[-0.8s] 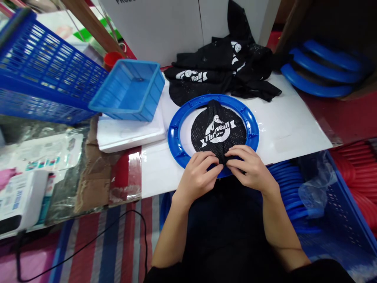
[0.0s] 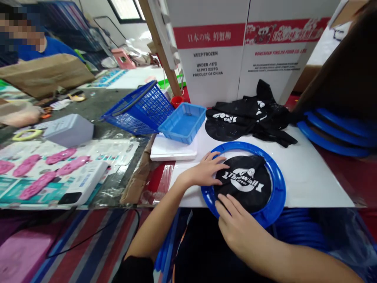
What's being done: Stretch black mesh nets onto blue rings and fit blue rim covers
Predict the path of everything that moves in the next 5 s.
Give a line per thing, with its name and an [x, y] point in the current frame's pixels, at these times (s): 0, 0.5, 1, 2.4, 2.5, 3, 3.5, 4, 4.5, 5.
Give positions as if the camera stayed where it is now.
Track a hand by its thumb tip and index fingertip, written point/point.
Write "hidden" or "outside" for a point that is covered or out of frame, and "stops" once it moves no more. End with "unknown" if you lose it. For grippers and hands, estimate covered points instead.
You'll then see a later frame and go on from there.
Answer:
blue plastic ring: [243, 185] [244, 191] [239, 198] [239, 198] [238, 197] [236, 198] stops
black mesh net with Throw Ball logo: [244, 182] [243, 186] [238, 193] [238, 190] [237, 190] stops
left hand: [218, 183]/[228, 169] [231, 160]/[231, 159] [229, 164]/[232, 163] [231, 155]/[232, 154] [231, 155]/[234, 153] [231, 153]/[232, 155] [230, 153]/[232, 155] [228, 154]/[230, 157] [228, 155]/[229, 156] [230, 154]/[232, 153]
right hand: [221, 227]/[218, 219] [235, 155]/[233, 155] [238, 164]/[238, 163] [236, 152]/[237, 155] stops

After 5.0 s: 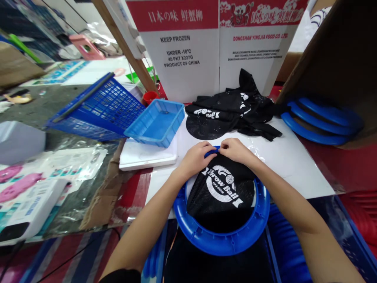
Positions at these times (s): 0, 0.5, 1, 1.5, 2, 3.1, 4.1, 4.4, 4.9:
blue plastic ring: [221, 200] [234, 182] [241, 178] [223, 206] [225, 209] [225, 208] [224, 209] [224, 209] [229, 187]
black mesh net with Throw Ball logo: [221, 189] [232, 174] [240, 168] [221, 196] [223, 196] [223, 194] [223, 196] [223, 196] [228, 175]
left hand: [214, 153]/[217, 152] [205, 153]/[207, 150] [218, 182]/[202, 192] [222, 166]/[221, 162] [218, 159]/[216, 159] [220, 156]/[218, 158] [220, 160]/[226, 161] [220, 161]/[226, 161] [214, 158]/[212, 156]
right hand: [220, 149]/[222, 153] [240, 133]/[237, 134] [249, 150]/[247, 149] [222, 160]/[220, 163] [223, 156]/[222, 155] [228, 155]/[228, 158] [228, 156]/[227, 161] [228, 156]/[226, 161] [242, 145]/[238, 147]

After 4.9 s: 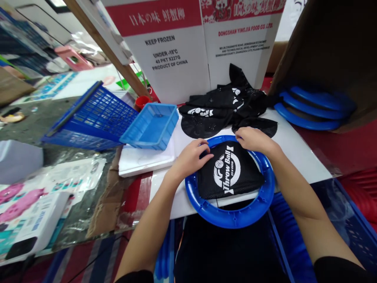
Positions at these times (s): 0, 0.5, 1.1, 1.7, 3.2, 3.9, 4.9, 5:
blue plastic ring: [230, 182] [230, 184] [233, 189] [232, 187] stops
left hand: [212, 155]/[209, 154] [219, 165]/[212, 157] [209, 153]/[208, 154] [209, 148]/[209, 150] [208, 149]/[207, 147] [216, 148]/[217, 148] [214, 144]/[214, 142] [214, 144]/[213, 143]
right hand: [238, 139]/[235, 142] [227, 162]/[219, 151] [229, 152]/[230, 150] [229, 145]/[228, 144] [230, 143]/[228, 146] [222, 145]/[221, 145] stops

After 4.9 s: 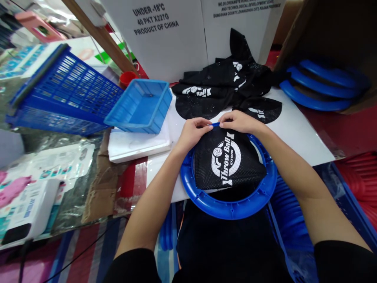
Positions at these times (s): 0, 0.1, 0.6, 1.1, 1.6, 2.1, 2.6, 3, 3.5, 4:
blue plastic ring: [229, 171] [229, 170] [228, 170] [228, 170] [227, 171] [228, 171] [230, 172] [234, 184] [234, 188] [234, 189]
black mesh net with Throw Ball logo: [227, 160] [227, 159] [226, 159] [226, 160] [225, 160] [225, 160] [227, 160] [231, 172] [231, 175] [230, 176]
left hand: [213, 127]/[212, 125] [213, 127]/[212, 126] [211, 128]/[214, 128] [211, 128]/[215, 128] [209, 130]/[214, 133] [212, 131]/[216, 133] [206, 134]/[207, 135] [212, 140]/[212, 140] [211, 146]/[208, 147] [210, 145]/[207, 148]
right hand: [220, 126]/[218, 128] [220, 125]/[218, 127] [220, 126]/[219, 128] [218, 125]/[217, 128] [219, 126]/[218, 129] [221, 125]/[217, 127] [222, 132]/[214, 134] [235, 139]/[232, 141] [220, 139]/[220, 141] [218, 139]/[219, 141]

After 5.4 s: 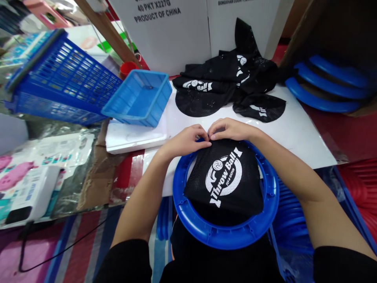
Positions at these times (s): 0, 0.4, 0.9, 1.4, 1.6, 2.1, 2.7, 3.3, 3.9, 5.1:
blue plastic ring: [226, 193] [226, 195] [226, 196] [225, 195] [225, 195] [225, 194] [226, 181] [221, 182] [220, 180] [218, 180]
black mesh net with Throw Ball logo: [224, 178] [224, 181] [224, 182] [222, 182] [223, 182] [223, 182] [223, 169] stops
left hand: [212, 144]/[208, 144] [208, 144]/[204, 147] [203, 148]/[201, 148] [202, 149]/[200, 149] [202, 150]/[200, 150] [204, 149]/[198, 151] [202, 138]/[200, 140] [212, 136]/[210, 135] [212, 135]/[215, 137] [211, 132]/[211, 134]
right hand: [210, 140]/[209, 140] [209, 141]/[208, 142] [207, 142]/[207, 143] [206, 142]/[207, 143] [208, 142]/[209, 144] [212, 145]/[207, 144] [218, 137]/[219, 139] [226, 134]/[227, 135] stops

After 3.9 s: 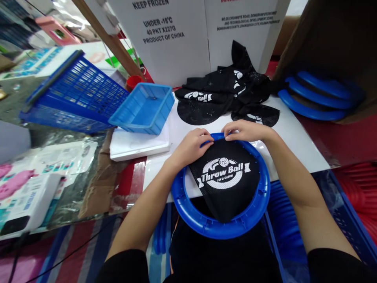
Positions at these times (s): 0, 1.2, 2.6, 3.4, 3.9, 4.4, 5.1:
blue plastic ring: [220, 186] [218, 186] [220, 185] [220, 185] [219, 184] [222, 177] [214, 178]
black mesh net with Throw Ball logo: [223, 175] [222, 174] [222, 174] [222, 174] [223, 174] [226, 167] [218, 169]
left hand: [212, 142]/[214, 144] [211, 139]/[211, 141] [208, 138]/[211, 139] [207, 139]/[211, 140] [205, 140]/[214, 142] [209, 141]/[209, 137] [212, 146]/[209, 137]
right hand: [226, 140]/[227, 141] [225, 138]/[225, 140] [219, 134]/[218, 136] [215, 136]/[215, 138] [214, 137]/[214, 140] [227, 130]/[226, 132] [225, 131]/[224, 131]

